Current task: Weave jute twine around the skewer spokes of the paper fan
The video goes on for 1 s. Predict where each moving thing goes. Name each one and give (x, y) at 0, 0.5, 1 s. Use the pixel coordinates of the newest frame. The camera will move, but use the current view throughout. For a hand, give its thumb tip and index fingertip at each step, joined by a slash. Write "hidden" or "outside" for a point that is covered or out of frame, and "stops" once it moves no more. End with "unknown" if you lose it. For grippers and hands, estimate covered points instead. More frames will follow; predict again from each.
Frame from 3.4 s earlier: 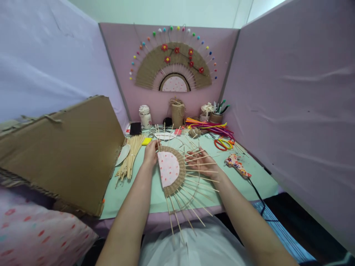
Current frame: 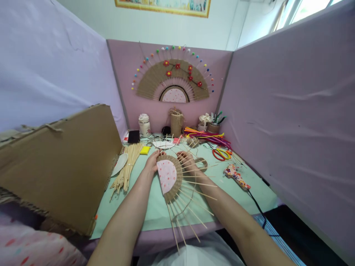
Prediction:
paper fan with skewer spokes: (171, 176) (159, 167) (143, 173)
left hand: (162, 149)/(162, 150) (152, 148)/(155, 148) (166, 153)/(167, 148)
right hand: (176, 154)/(176, 154) (176, 159)/(173, 158) (183, 161)/(179, 161)

